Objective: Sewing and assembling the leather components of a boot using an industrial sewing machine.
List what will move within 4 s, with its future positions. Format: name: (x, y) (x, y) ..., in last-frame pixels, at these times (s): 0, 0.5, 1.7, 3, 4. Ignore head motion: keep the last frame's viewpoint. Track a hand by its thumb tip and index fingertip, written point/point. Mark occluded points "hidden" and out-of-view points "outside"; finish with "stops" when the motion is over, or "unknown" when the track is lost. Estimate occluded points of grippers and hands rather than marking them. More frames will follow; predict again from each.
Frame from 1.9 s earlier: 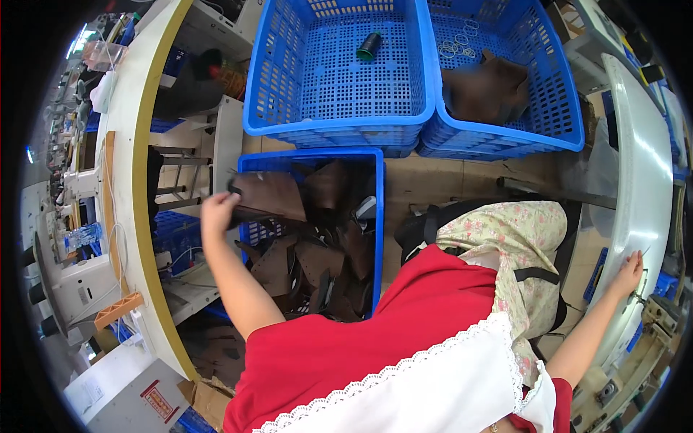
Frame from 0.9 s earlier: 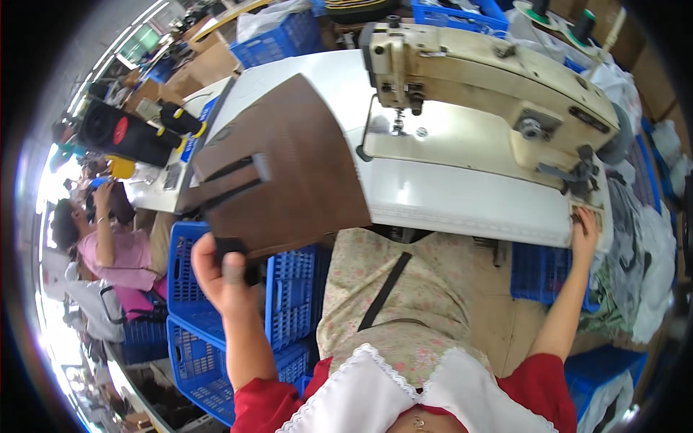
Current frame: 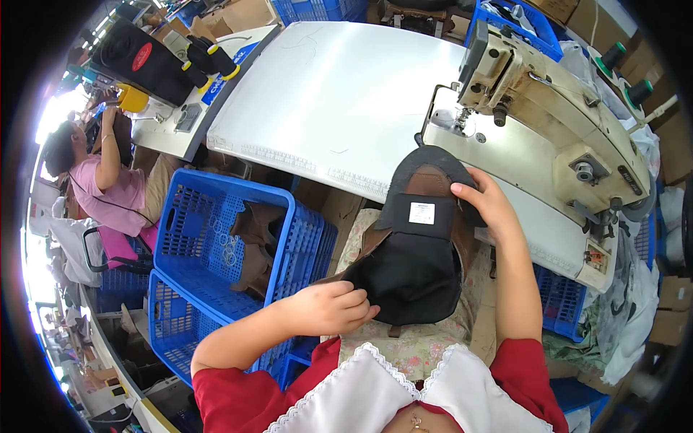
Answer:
brown leather boot upper: (417, 238) (414, 229) (388, 270) (425, 269) (436, 217)
left hand: (357, 309)/(376, 306) (329, 303)/(348, 296) (385, 220)/(373, 210) (491, 224)/(468, 200) (470, 159)/(449, 150)
right hand: (453, 185)/(453, 170) (465, 205)/(463, 176) (507, 270)/(541, 187) (454, 232)/(444, 229) (512, 226)/(491, 193)

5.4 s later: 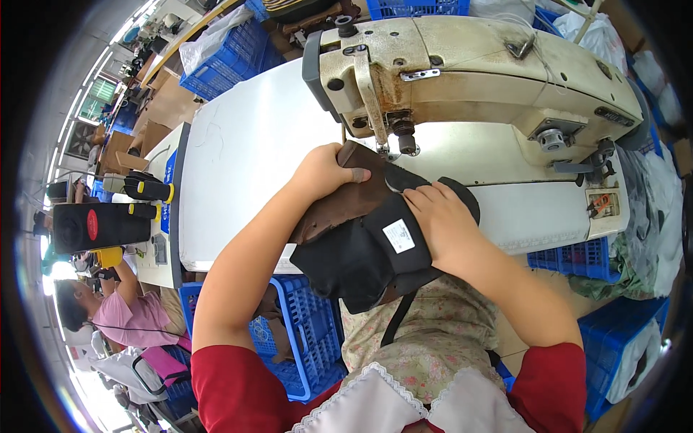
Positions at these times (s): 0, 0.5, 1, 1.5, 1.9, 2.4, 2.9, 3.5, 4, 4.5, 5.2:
left hand: (366, 177)/(349, 162) (392, 204)/(369, 199) (373, 237)/(364, 197) (382, 227)/(374, 178) (388, 217)/(375, 173) (391, 218)/(377, 174) (391, 218)/(376, 174) (388, 211)/(380, 172) (385, 208)/(381, 167) (385, 205)/(380, 165) (382, 196)/(382, 160)
right hand: (411, 236)/(405, 205) (410, 235)/(405, 196) (402, 229)/(400, 196) (402, 227)/(408, 186) (408, 216)/(420, 188) (412, 214)/(409, 172) (412, 217)/(407, 177) (405, 209)/(410, 177) (405, 207)/(417, 181) (409, 203)/(413, 172) (408, 197)/(421, 174)

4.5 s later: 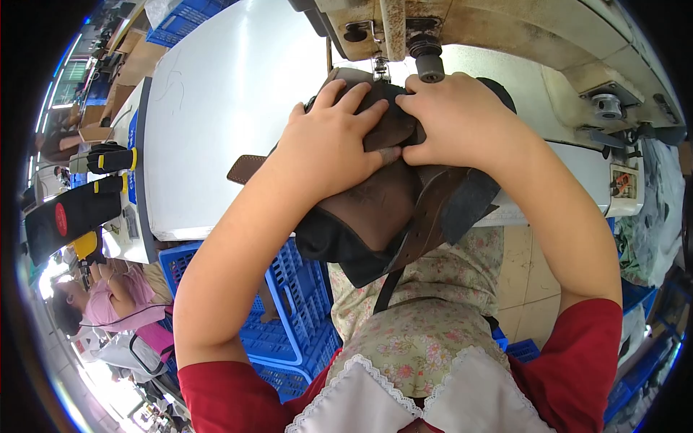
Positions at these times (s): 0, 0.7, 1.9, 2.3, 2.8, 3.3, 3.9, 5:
left hand: (383, 151)/(378, 99) (380, 139)/(381, 94) (387, 133)/(384, 90) (388, 135)/(382, 91) (388, 135)/(383, 93) (388, 136)/(384, 92) (388, 142)/(379, 107) (377, 151)/(368, 116)
right hand: (414, 150)/(420, 111) (413, 141)/(431, 114) (416, 135)/(428, 103) (419, 138)/(420, 99) (415, 137)/(422, 103) (414, 138)/(418, 101) (413, 143)/(411, 105) (408, 136)/(417, 107)

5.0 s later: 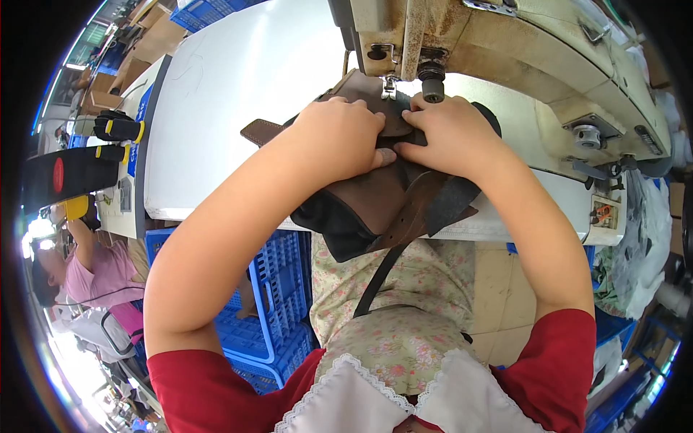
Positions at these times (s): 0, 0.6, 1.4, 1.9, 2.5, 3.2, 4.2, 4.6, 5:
brown leather boot upper: (377, 179) (372, 168) (363, 155) (350, 143) (334, 134) (336, 121) (327, 119) (323, 101) (321, 92)
left hand: (375, 160)/(371, 128) (363, 146)/(381, 121) (345, 122)/(373, 107) (337, 108)/(371, 97) (391, 136)/(376, 118) (389, 179)/(398, 132) (381, 179)/(394, 129) (369, 161)/(385, 121) (367, 150)/(379, 116)
right hand: (405, 151)/(417, 126) (416, 151)/(416, 124) (406, 137)/(416, 117) (394, 132)/(410, 115) (396, 131)/(411, 134) (414, 142)/(411, 113) (414, 144)/(412, 118) (402, 141)/(404, 116) (399, 145)/(402, 119)

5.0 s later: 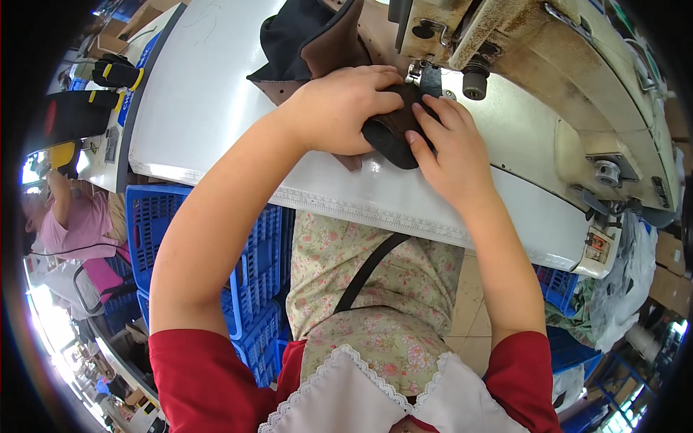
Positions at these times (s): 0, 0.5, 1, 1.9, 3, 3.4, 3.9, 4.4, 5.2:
brown leather boot upper: (341, 63) (339, 51) (344, 50) (348, 53) (331, 65) (333, 60) (326, 46) (288, 68) (257, 84)
orange thread snips: (596, 244) (596, 244) (596, 244) (596, 244) (583, 242) (542, 224) (377, 72) (413, 138) (346, 111)
left hand: (377, 134)/(397, 100) (370, 107)/(392, 88) (368, 104)/(387, 84) (364, 108)/(384, 84) (342, 100)/(374, 80) (359, 121)/(375, 94) (393, 118)/(396, 104) (304, 138)/(324, 109) (281, 147)/(300, 115)
right hand: (413, 135)/(420, 109) (400, 129)/(413, 101) (395, 128)/(410, 97) (391, 130)/(408, 100) (584, 246)/(588, 239) (563, 211)/(554, 198) (354, 56)/(456, 12) (396, 147)/(408, 107) (341, 121)/(352, 112)

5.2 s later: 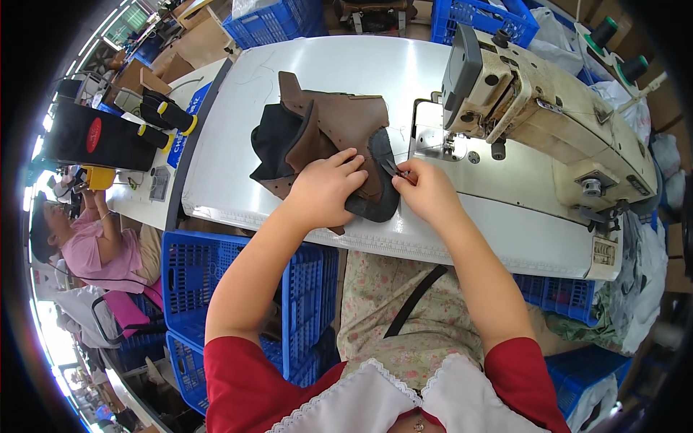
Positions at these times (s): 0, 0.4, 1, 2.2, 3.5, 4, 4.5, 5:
brown leather boot upper: (325, 146) (325, 146) (326, 146) (326, 144) hidden (328, 143) (278, 150) (356, 184)
orange thread snips: (398, 172) (397, 171) (395, 168) (397, 166) (409, 137) (403, 140) (583, 231) (610, 251)
left hand: (346, 201)/(362, 175) (346, 204)/(362, 175) (345, 203)/(361, 174) (339, 163)/(347, 148) unknown
right hand: (395, 180)/(400, 173) (394, 180)/(401, 171) (392, 176)/(396, 168) (387, 171)/(387, 162) (406, 146)/(403, 147) (399, 147)/(397, 146) (561, 228)/(564, 217) (495, 261)/(495, 239)

